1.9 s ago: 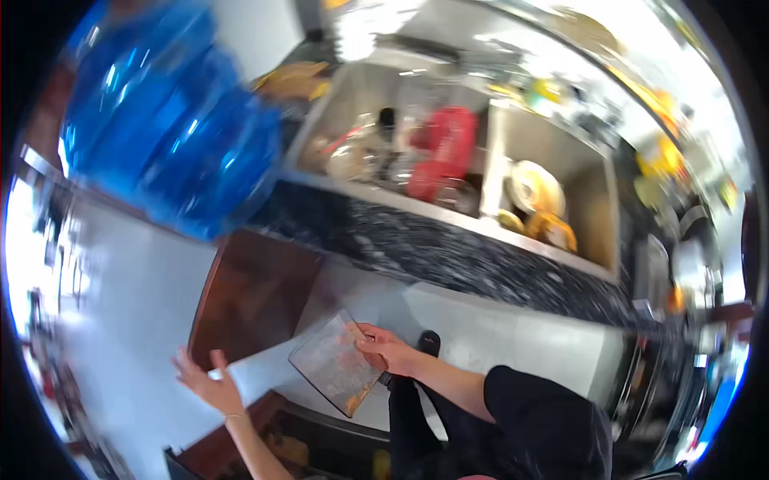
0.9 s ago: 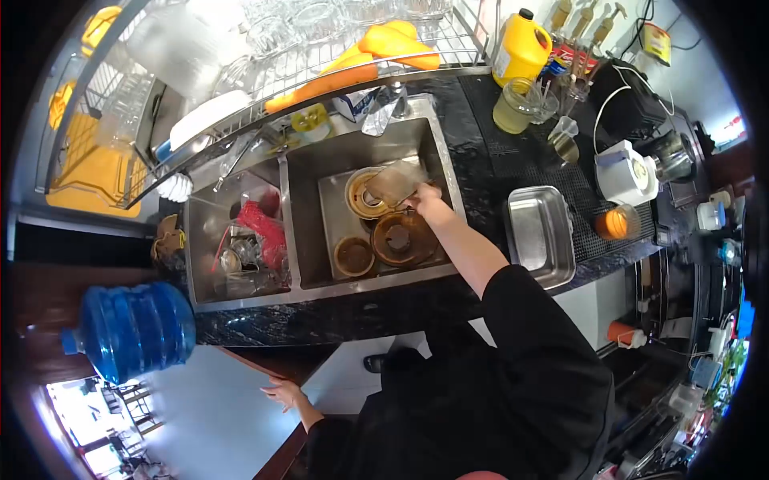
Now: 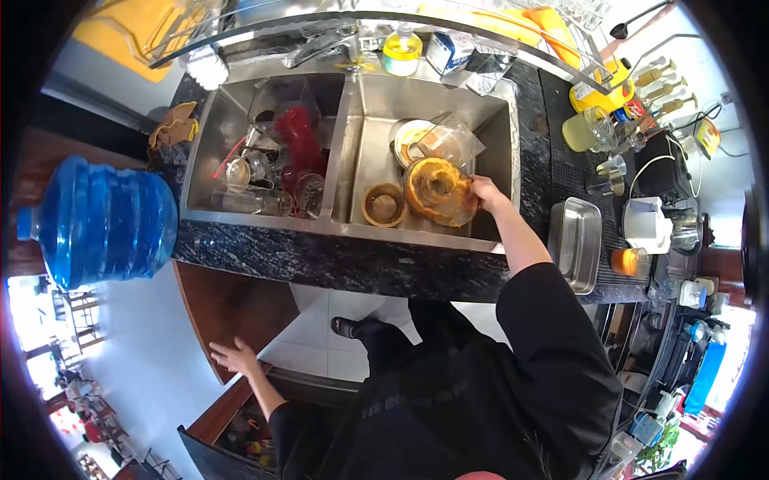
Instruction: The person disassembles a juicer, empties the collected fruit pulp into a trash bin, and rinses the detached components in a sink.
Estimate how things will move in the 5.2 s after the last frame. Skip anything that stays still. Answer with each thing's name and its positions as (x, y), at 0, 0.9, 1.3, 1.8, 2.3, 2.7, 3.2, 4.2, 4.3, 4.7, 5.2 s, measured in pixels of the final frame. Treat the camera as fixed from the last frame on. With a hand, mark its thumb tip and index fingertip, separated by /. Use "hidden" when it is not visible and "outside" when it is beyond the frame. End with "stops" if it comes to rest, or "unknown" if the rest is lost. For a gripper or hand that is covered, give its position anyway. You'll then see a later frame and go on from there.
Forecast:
clear round juicer lid: (440, 191) (253, 329) (257, 283) (267, 248) (277, 254) (277, 256) (268, 258) stops
round black trash bin: hidden hidden (249, 242) (282, 230) (290, 258) stops
left hand: (236, 340)/(211, 342) (239, 372)/(238, 348) (261, 299)/(261, 290) (271, 256)/(268, 249) (285, 267)/(279, 259) (290, 269)/(276, 260) (277, 264)/(275, 256) (252, 260)/(260, 259) (253, 259)/(260, 258) (256, 262)/(260, 260) (266, 262)/(264, 259)
right hand: (466, 191)/(461, 186) (301, 317)/(283, 299) (283, 276)/(280, 270) (309, 250)/(305, 238) (315, 235)/(313, 238) (283, 225)/(281, 236) (268, 253)/(269, 244) (279, 262)/(273, 255) (278, 257)/(273, 251) (278, 245)/(269, 242) (302, 255)/(294, 249)

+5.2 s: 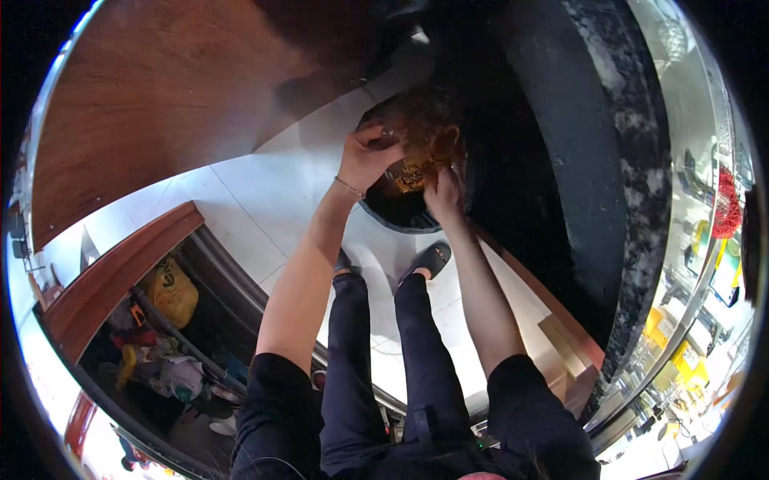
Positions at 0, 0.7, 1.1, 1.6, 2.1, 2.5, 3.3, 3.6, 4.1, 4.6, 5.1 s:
clear round juicer lid: (421, 134) (421, 129) (425, 133) (400, 134) (402, 140) (401, 163) (407, 144) (402, 151) (408, 156) (399, 154) (406, 156)
left hand: (402, 148)/(400, 136) (404, 146)/(400, 135) (428, 156)/(415, 136) (375, 135)/(373, 127) (378, 159)/(380, 148) (374, 171)/(376, 160) (391, 168)/(384, 151) (386, 175)/(382, 158) (400, 193)/(393, 164) (382, 181)/(376, 168) (393, 181)/(383, 167)
right hand: (436, 183)/(435, 162) (427, 177)/(429, 163) (414, 186)/(413, 174) (430, 177)/(427, 162) (406, 190)/(403, 172) (418, 212)/(413, 202) (428, 194)/(427, 180) (442, 174)/(440, 168) (438, 164)/(431, 163) (469, 161)/(465, 156) (431, 179)/(431, 170)

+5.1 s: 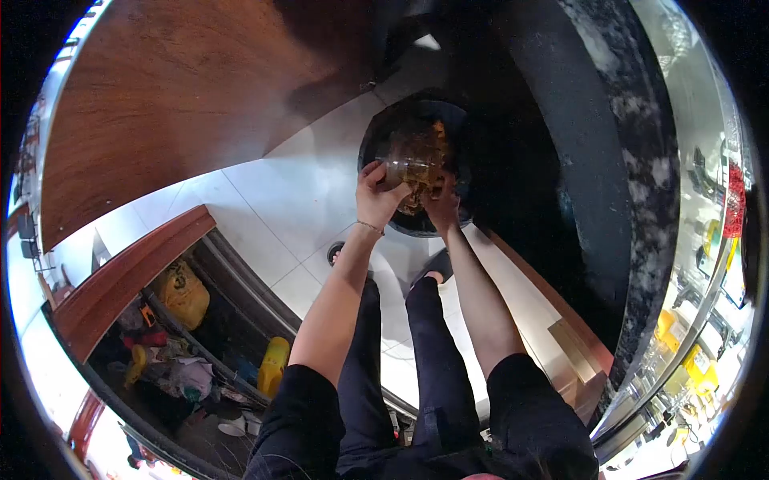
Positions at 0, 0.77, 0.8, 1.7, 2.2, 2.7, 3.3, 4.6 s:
clear round juicer lid: (416, 160) (435, 185) (439, 189) (411, 298) (657, 468) (664, 343) (672, 318) (682, 323)
brown wooden cabinet door: (204, 94) (204, 94) (204, 94) (206, 95) (304, 247) (617, 427) (617, 427) hidden
left hand: (402, 185)/(392, 170) (386, 204)/(358, 198) (387, 212)/(363, 208) unknown
right hand: (442, 182)/(441, 173) (472, 198)/(466, 189) (472, 203)/(466, 194) (476, 335)/(482, 302) outside/(657, 468) (661, 359)/(665, 348) (675, 327)/(677, 314) (688, 331)/(693, 320)

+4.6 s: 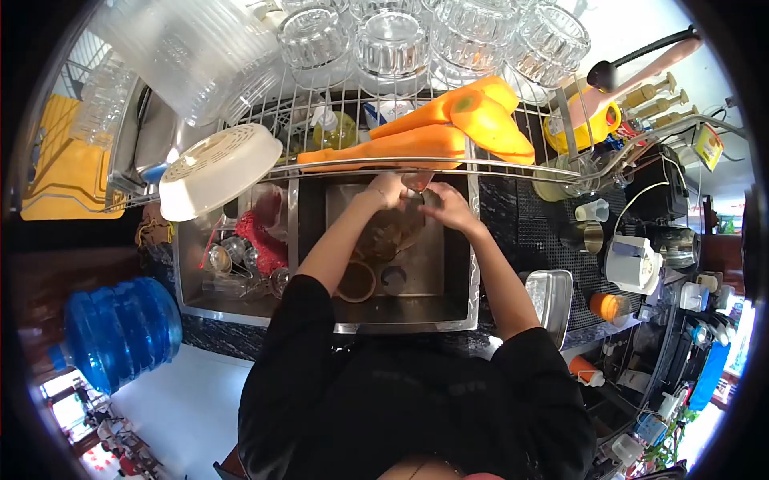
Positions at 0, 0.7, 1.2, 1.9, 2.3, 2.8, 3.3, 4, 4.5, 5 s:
clear round juicer lid: (399, 222) (407, 213) (416, 227) (401, 205) (393, 206) (435, 213) (437, 213) (410, 216) (386, 213) (423, 208)
left hand: (405, 196)/(403, 192) (372, 198)/(371, 183) (408, 206)/(406, 202) (371, 188)/(374, 171) (365, 216)/(355, 204) (408, 203)/(401, 193) (402, 206)/(401, 186) (418, 190)/(405, 179) (378, 191)/(372, 171) (421, 179)/(423, 171)
right hand: (423, 205)/(425, 187) (427, 209)/(427, 191) (440, 240)/(442, 215) (436, 205)/(441, 183) (412, 198)/(412, 181) (445, 225)/(461, 211) (452, 232)/(471, 225) (433, 229)/(436, 222) (391, 187)/(395, 182) (445, 208)/(450, 199)

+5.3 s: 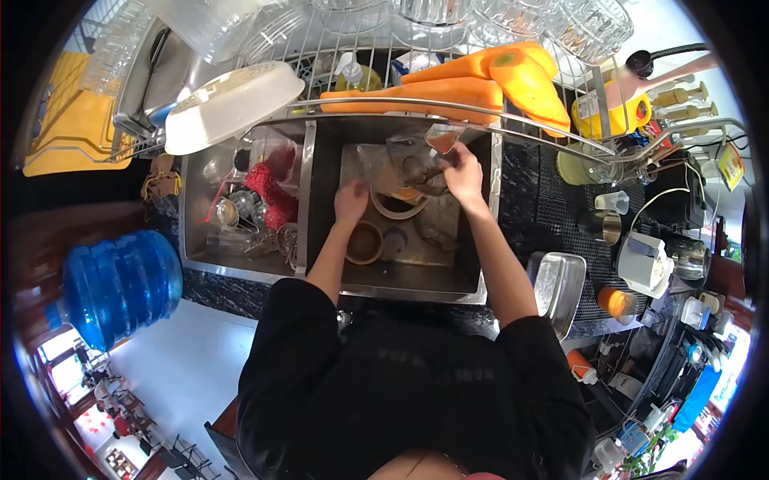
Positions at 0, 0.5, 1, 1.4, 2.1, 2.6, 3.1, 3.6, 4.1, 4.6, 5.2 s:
clear round juicer lid: (421, 162) (440, 176) (436, 201) (429, 212) stops
yellow-rimmed juicer filter basket: (363, 242) (366, 226) (449, 158) (412, 165) (407, 159) (427, 159) (421, 157) (428, 155) hidden hidden (431, 158)
white round juicer bowl: (398, 192) (398, 192) (398, 192) (398, 192) (394, 192) (388, 165) (380, 173) (363, 173) stops
blue juicer pusher: (394, 242) (394, 242) (394, 242) (394, 242) (394, 242) (394, 242) (394, 242) (387, 238) (414, 184) (429, 163) hidden
left hand: (366, 191)/(364, 185) (363, 223)/(367, 219) (425, 155)/(426, 151) (404, 147)/(409, 140) (385, 185)/(378, 184) (392, 174)/(387, 151) (375, 175)/(357, 159) (385, 255)/(397, 230) (430, 178)/(425, 159) (419, 167)/(411, 155) (415, 169)/(422, 163)
right hand: (446, 168)/(451, 147) (448, 187)/(460, 170) (453, 218)/(471, 197) (428, 156)/(429, 142) (427, 156)/(422, 146) (445, 161)/(439, 148) (441, 166)/(443, 152) (434, 164)/(440, 151) (435, 152)/(428, 147) (428, 153)/(424, 140) (428, 164)/(434, 163)

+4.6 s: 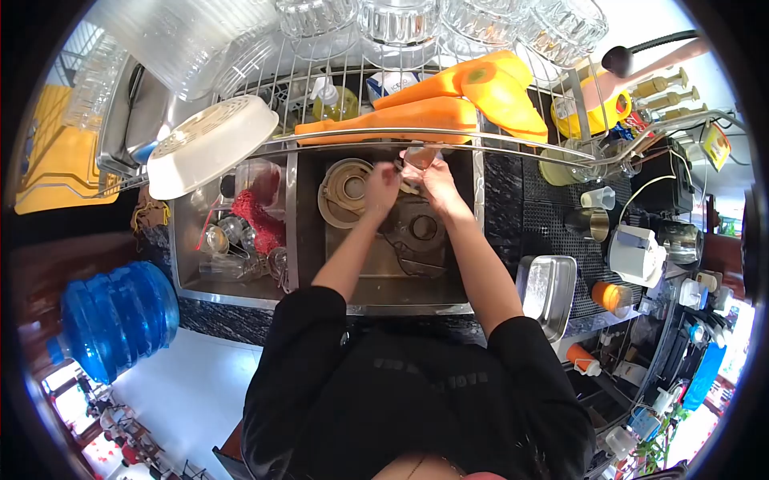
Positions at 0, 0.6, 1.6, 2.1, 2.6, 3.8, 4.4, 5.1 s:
blue juicer pusher: (411, 179) hidden (443, 175) (443, 175) (443, 175) (443, 175) hidden hidden
left hand: (402, 182)/(394, 171) (399, 184)/(405, 178) (365, 250)/(364, 234) (356, 268)/(356, 248) (330, 270)/(322, 250) (330, 291)/(329, 278) (372, 301)/(351, 274) (624, 365)/(641, 357)
right hand: (409, 169)/(405, 156) (410, 182)/(415, 180) (400, 256)/(403, 254) (384, 274)/(387, 271) (388, 286)/(392, 289) (350, 320)/(345, 291) (402, 354)/(400, 346) (626, 389)/(626, 386)

